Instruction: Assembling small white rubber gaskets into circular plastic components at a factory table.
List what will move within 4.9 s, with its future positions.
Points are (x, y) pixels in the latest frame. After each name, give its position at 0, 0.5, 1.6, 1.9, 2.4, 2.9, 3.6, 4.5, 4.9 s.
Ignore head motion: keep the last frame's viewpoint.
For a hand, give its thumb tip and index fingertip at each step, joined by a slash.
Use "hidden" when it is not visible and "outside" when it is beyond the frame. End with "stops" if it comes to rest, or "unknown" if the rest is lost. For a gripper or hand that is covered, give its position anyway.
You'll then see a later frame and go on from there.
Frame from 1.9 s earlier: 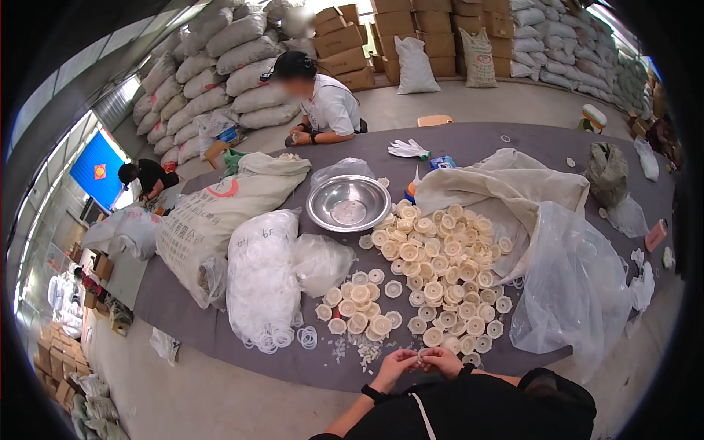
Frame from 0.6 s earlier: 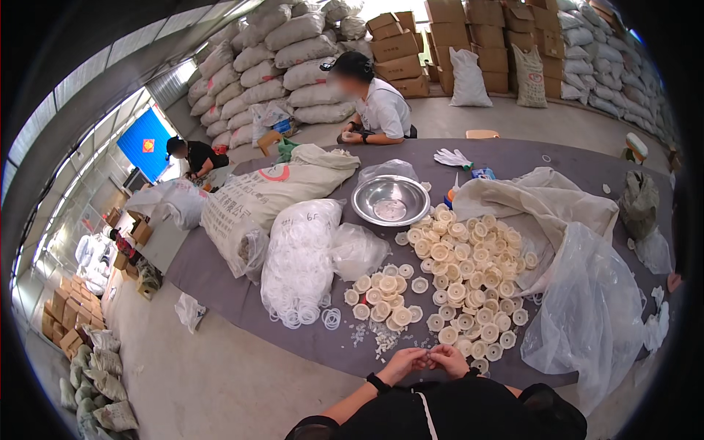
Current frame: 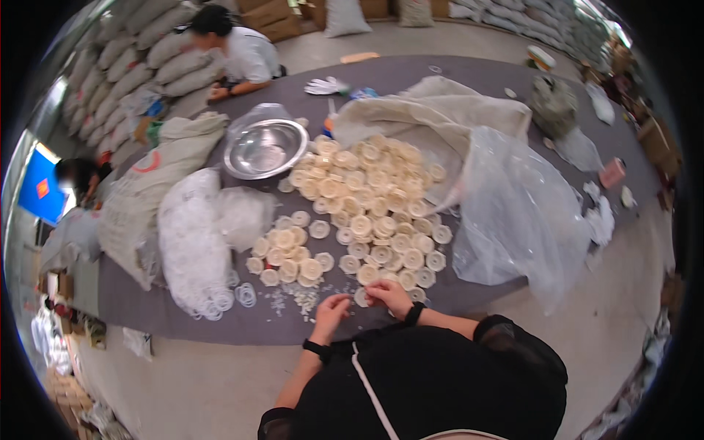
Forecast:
cream round plastic cap: (350, 264) (350, 264) (357, 287) (359, 291) (360, 306) (365, 297) (358, 308) (354, 327) (355, 320)
left hand: (349, 303)/(351, 299) (350, 267)/(347, 255) (352, 290)/(346, 291) (352, 295)/(347, 296) (345, 306)/(344, 305) (269, 301)/(267, 301) (346, 302)/(348, 299) (346, 322)/(351, 319) (339, 317)/(349, 316)
right hand: (371, 291)/(367, 292) (377, 287)/(372, 288) (362, 296)/(362, 284) (362, 297)/(361, 288) (361, 307)/(358, 303) (366, 295)/(363, 296) (360, 309)/(356, 302) (359, 329)/(355, 320) (357, 322)/(356, 314)

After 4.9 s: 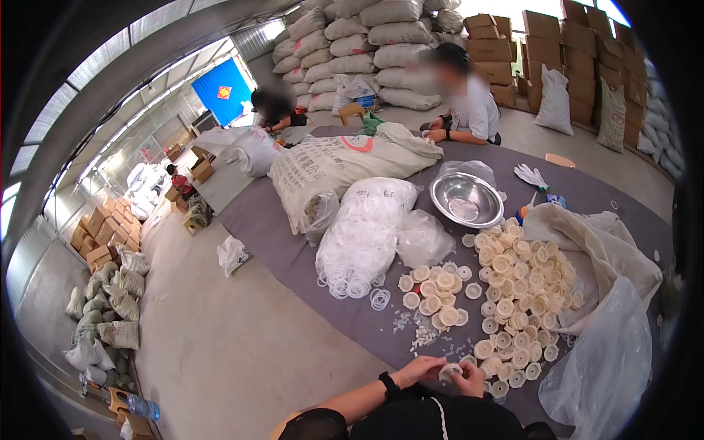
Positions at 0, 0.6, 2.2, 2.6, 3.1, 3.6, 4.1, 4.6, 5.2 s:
cream round plastic cap: (450, 373) (433, 380) (446, 369) (440, 370) (444, 368) (453, 332) (475, 307) stops
left hand: (444, 362)/(449, 366) (436, 368)/(437, 374) (447, 359)/(446, 366) (444, 360)/(443, 361) (446, 361)/(446, 360) (448, 325)/(447, 326) (386, 313)/(384, 312) (394, 297)/(393, 291) (414, 314)/(414, 311)
right hand: (452, 375)/(454, 369) (436, 380)/(440, 378) (443, 372)/(448, 370) (435, 373)/(443, 371) (441, 370)/(445, 365) (462, 360)/(458, 363) (464, 361)/(460, 363) (461, 362)/(456, 365) (458, 359)/(454, 358)

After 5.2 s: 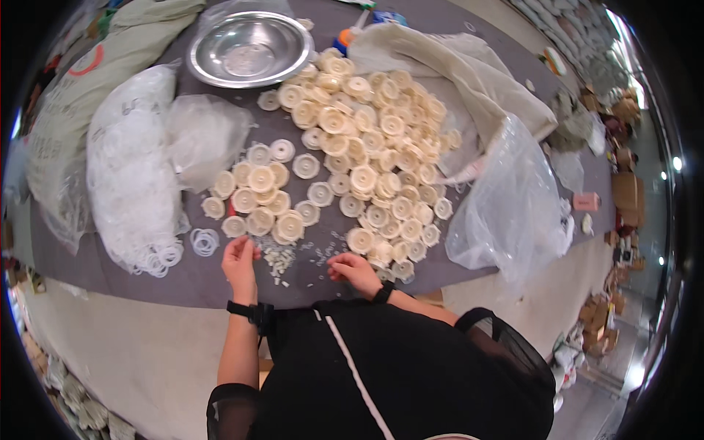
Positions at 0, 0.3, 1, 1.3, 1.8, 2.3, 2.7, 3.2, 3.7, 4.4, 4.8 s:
cream round plastic cap: hidden hidden hidden hidden hidden hidden hidden hidden hidden (329, 165) (384, 227)
small white rubber gasket: hidden (321, 270) (327, 254) hidden hidden hidden hidden hidden hidden hidden hidden
left hand: (247, 243)/(245, 238) (323, 276)/(320, 271) (325, 262)/(324, 255) (298, 276)/(297, 271) (285, 302)/(284, 298) (282, 298)/(283, 295) (296, 294)/(302, 293) (319, 294)/(325, 296) (347, 296)/(351, 288) (345, 179)/(337, 172) (369, 223)/(365, 222)
right hand: (335, 264)/(329, 263) (324, 272)/(322, 269) (332, 256)/(329, 254) (316, 257)/(315, 246) (300, 231)/(301, 225) (305, 257)/(306, 257) (312, 294)/(306, 294) (328, 296)/(324, 292) (352, 295)/(343, 288) (422, 268)/(417, 263) (403, 243)/(393, 234)

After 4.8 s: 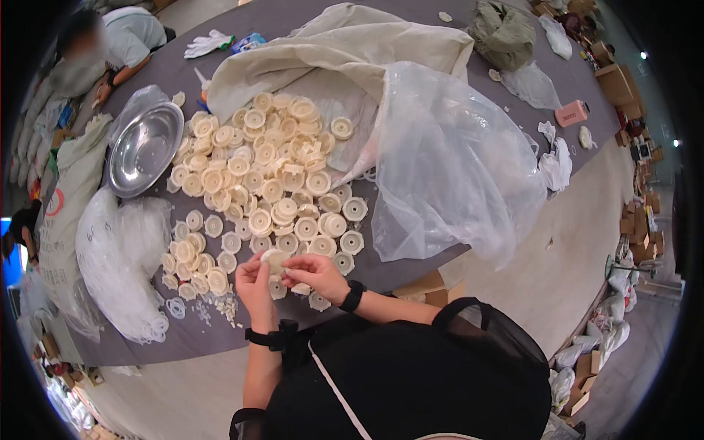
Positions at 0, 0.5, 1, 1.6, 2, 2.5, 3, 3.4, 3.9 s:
cream round plastic cap: (273, 262) (244, 304) (239, 320) (249, 314) (250, 318) (246, 322) (261, 322) (258, 308) (287, 274)
left hand: (260, 262)/(256, 263) (234, 309)/(230, 308) (230, 330)/(226, 328) (236, 323)/(234, 320) (236, 325)/(234, 322) (234, 330)/(232, 325) (246, 323)/(246, 319) (242, 314)/(243, 309) (251, 293)/(248, 290)
right hand: (293, 271)/(284, 265) (254, 313)/(248, 307) (250, 324)/(248, 304) (252, 321)/(252, 307) (250, 324)/(251, 312) (248, 326)/(248, 315) (262, 324)/(261, 314) (260, 306)/(259, 301) (290, 273)/(285, 275)

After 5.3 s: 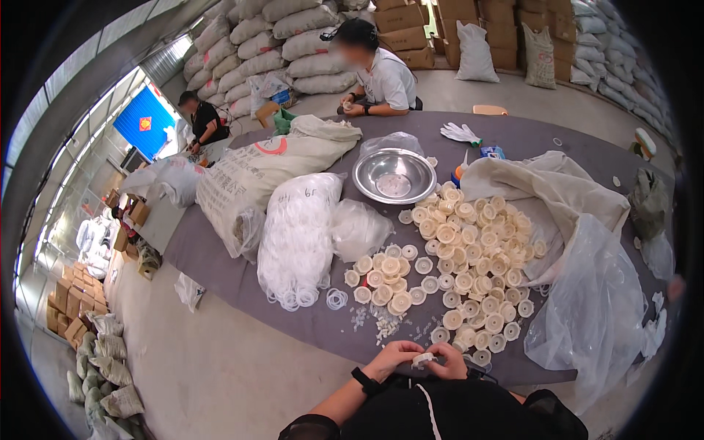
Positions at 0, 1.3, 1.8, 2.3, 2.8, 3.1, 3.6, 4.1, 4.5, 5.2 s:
cream round plastic cap: (424, 359) (427, 354) (426, 353) (427, 351) (427, 348) (429, 351) (425, 357) (435, 350) (432, 346) (435, 343)
left hand: (419, 355)/(422, 351) (424, 352)/(421, 354) (427, 356)/(424, 355) (426, 353)/(423, 351) (426, 352)/(425, 347) (426, 356)/(425, 351) (423, 358)/(424, 358) (433, 355)/(433, 348) (430, 350)/(429, 344) (427, 349)/(429, 338)
right hand: (428, 363)/(429, 355) (425, 359)/(428, 353) (427, 358)/(429, 352) (427, 355)/(429, 349) (428, 352)/(431, 346) (429, 356)/(432, 349) (426, 360)/(430, 354) (435, 353)/(439, 348) (433, 352)/(433, 344) (435, 349)/(441, 339)

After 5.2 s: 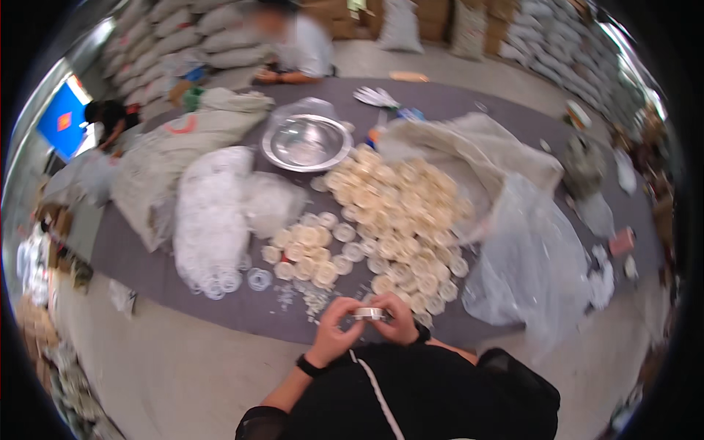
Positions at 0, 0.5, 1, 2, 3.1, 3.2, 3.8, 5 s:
cream round plastic cap: (370, 313) (370, 334) (358, 327) hidden hidden hidden hidden hidden
left hand: (362, 321)/(362, 310) (356, 339)/(362, 332) (349, 332)/(351, 323) (358, 327)/(358, 325) (341, 314)/(340, 310) (344, 312)/(343, 308) (349, 293)/(346, 281) (349, 319)/(347, 316)
right hand: (371, 320)/(375, 309) (373, 337)/(378, 328) (364, 337)/(367, 319) (532, 401)/(535, 351) (464, 280)/(459, 272) (454, 280)/(449, 273) (378, 325)/(374, 326) (375, 317)/(370, 316)

